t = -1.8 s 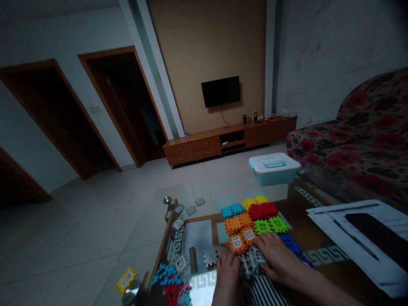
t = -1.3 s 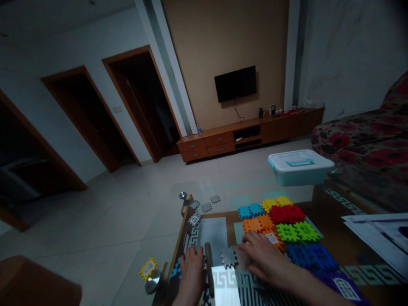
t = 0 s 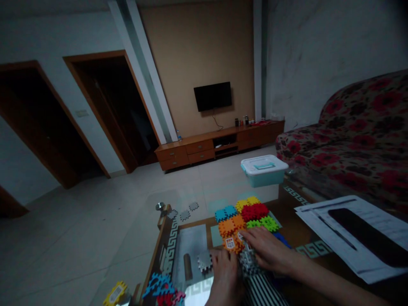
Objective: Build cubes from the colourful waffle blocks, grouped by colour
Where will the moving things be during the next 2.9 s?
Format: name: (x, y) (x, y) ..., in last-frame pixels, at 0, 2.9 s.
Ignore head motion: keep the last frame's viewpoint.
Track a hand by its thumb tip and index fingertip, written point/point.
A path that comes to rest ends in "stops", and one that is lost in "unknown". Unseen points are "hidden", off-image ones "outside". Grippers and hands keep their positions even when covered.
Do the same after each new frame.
grey waffle block with white window: (242, 240) (251, 256)

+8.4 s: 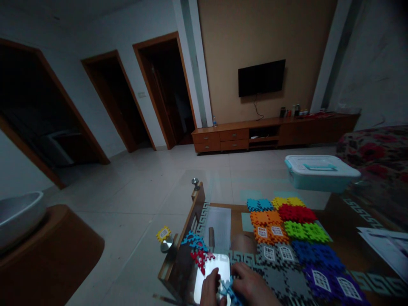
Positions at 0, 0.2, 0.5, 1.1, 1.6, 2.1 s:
light blue triangular waffle pieces: (228, 290) (230, 291) (230, 288) (241, 231) stops
light blue triangular waffle piece: (198, 243) (198, 243) (198, 243) (198, 243) (201, 248) (236, 246)
light blue triangular waffle piece: (189, 238) (189, 238) (189, 238) (189, 238) (187, 240) (214, 244)
right hand: (237, 288)/(228, 287) (239, 284)/(230, 284) (238, 286)/(234, 291) (226, 240)/(218, 240) (213, 250)/(205, 246) (248, 243)/(240, 240)

